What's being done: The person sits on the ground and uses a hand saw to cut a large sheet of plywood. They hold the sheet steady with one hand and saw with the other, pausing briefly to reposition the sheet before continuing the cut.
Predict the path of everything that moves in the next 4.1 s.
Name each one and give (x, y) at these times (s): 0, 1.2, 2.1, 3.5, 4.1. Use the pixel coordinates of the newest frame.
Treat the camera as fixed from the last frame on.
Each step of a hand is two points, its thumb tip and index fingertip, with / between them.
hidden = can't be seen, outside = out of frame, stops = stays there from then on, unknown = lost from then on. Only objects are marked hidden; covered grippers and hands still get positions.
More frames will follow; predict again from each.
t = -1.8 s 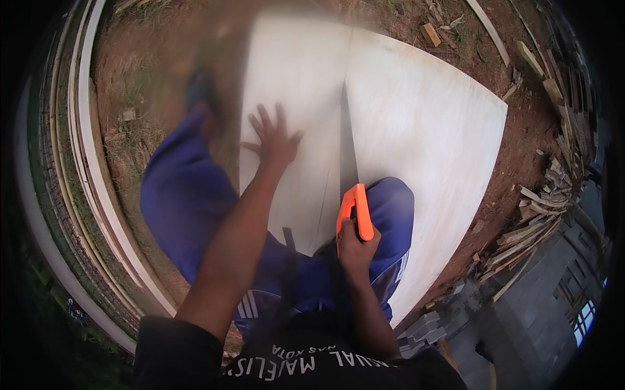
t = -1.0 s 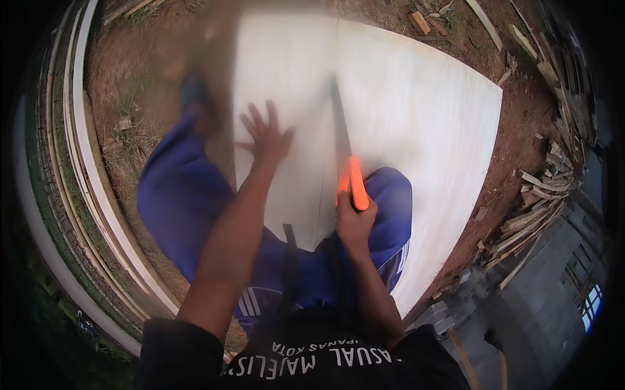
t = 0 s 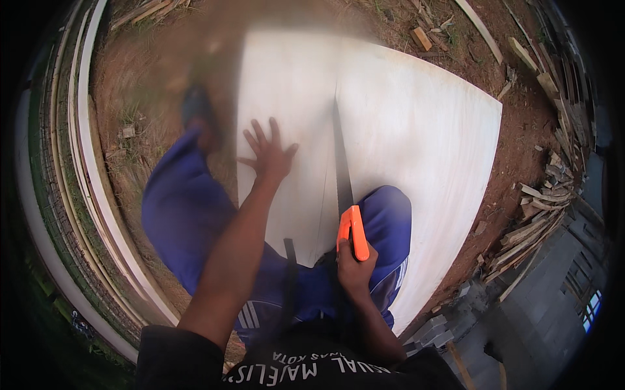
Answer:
hand saw with orange handle: (346, 193) (342, 155) (343, 121) (345, 120) (343, 181)
right hand: (343, 227)/(341, 231) (337, 184)/(338, 191) (335, 160)/(338, 171) (336, 157)/(340, 169) (339, 218)/(340, 224)

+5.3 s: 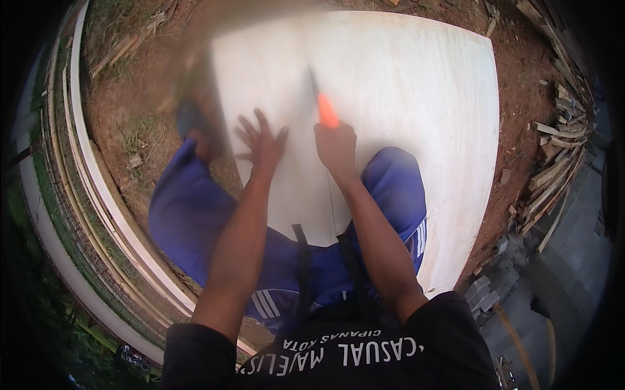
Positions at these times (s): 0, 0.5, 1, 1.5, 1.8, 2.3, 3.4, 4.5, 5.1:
hand saw with orange handle: (321, 97) (321, 97) (320, 105) (321, 113) (331, 137) (326, 118) (328, 147) (340, 187) (326, 133)
right hand: (323, 139)/(330, 151) (322, 136)/(327, 146) (322, 147)/(328, 157) (326, 153)/(331, 164) (335, 172)/(337, 180) (329, 161)/(334, 172) (331, 186)/(333, 193) (340, 223)/(343, 232) (324, 166)/(326, 171)

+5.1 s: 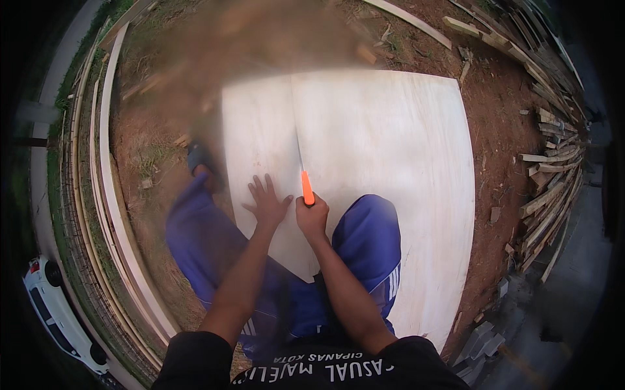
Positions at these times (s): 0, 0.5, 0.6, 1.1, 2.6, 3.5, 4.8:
hand saw with orange handle: (304, 171) (307, 169) (311, 174) (315, 176) (307, 239) (297, 175) (305, 189)
left hand: (291, 199)/(265, 177) (323, 253)/(305, 226) (327, 256)/(311, 228) (328, 257)/(312, 228) (254, 214)/(246, 215) (253, 217)/(245, 216) (257, 214)/(249, 213)
right hand: (301, 198)/(303, 203) (308, 199)/(309, 205) (311, 204)/(312, 211) (321, 202)/(322, 211) (305, 271)/(310, 279) (300, 206)/(305, 217) (308, 215)/(311, 224)

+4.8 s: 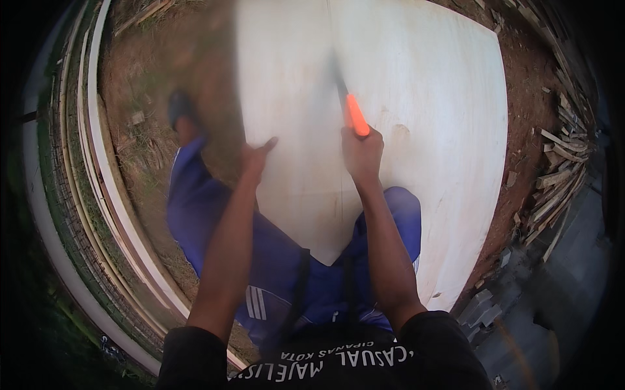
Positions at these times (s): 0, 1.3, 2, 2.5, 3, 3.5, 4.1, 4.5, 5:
hand saw with orange handle: (349, 97) (355, 150) (349, 91) (345, 88) (346, 95) (348, 94) (347, 74) (348, 98) (348, 92)
right hand: (350, 130)/(353, 143) (350, 178)/(350, 185) (348, 124)/(351, 134) (346, 121)/(350, 132) (348, 129)/(352, 140) (350, 128)/(354, 139) (344, 104)/(350, 117) (347, 131)/(351, 142) (346, 134)/(350, 144)

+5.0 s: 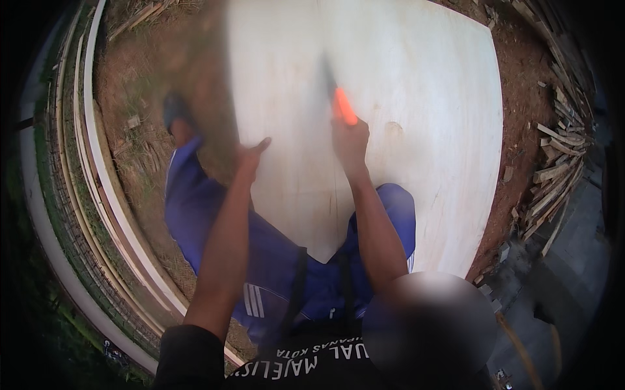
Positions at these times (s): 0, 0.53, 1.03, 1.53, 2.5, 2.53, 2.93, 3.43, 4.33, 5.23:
hand saw with orange handle: (337, 92) (332, 88) (335, 89) (335, 89) (331, 98) (332, 109) (334, 96) (337, 99) (342, 127) (350, 174)
right hand: (337, 133)/(341, 143) (324, 116)/(329, 128) (330, 119)/(337, 131) (331, 117)/(337, 129) (329, 136)/(336, 149) (329, 142)/(336, 154) (330, 126)/(338, 138) (332, 127)/(338, 137) (343, 159)/(346, 170) (351, 218)/(351, 225)

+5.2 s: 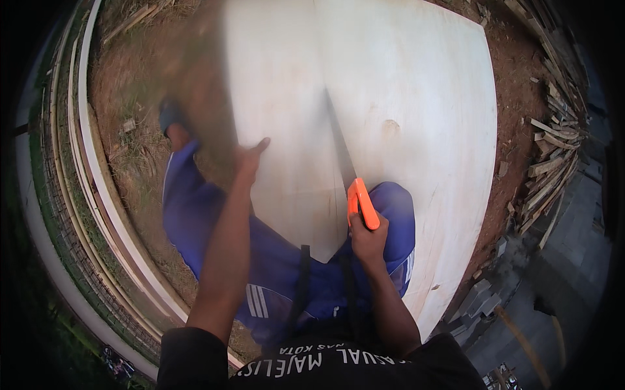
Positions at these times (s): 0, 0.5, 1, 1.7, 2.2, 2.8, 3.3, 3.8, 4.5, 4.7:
hand saw with orange handle: (351, 172) (350, 169) (349, 168) (336, 114) (336, 120) (343, 119) (377, 192) (400, 145) (407, 129) (406, 126)
left hand: (264, 142)/(252, 143) (264, 141)/(252, 142) (263, 140)/(252, 141) (263, 144)/(250, 144) (262, 143)/(250, 145) (265, 139)/(253, 139) (258, 140)/(240, 142) (225, 138)/(235, 142) (243, 126)/(258, 125) (240, 127)/(255, 126)
right hand: (353, 215)/(353, 222) (351, 209)/(350, 213) (350, 206)/(349, 211) (337, 145)/(342, 155) (336, 154)/(341, 163) (343, 151)/(347, 161) (389, 240)/(392, 251) (422, 188)/(422, 194) (429, 176)/(427, 188) (428, 174)/(427, 185)

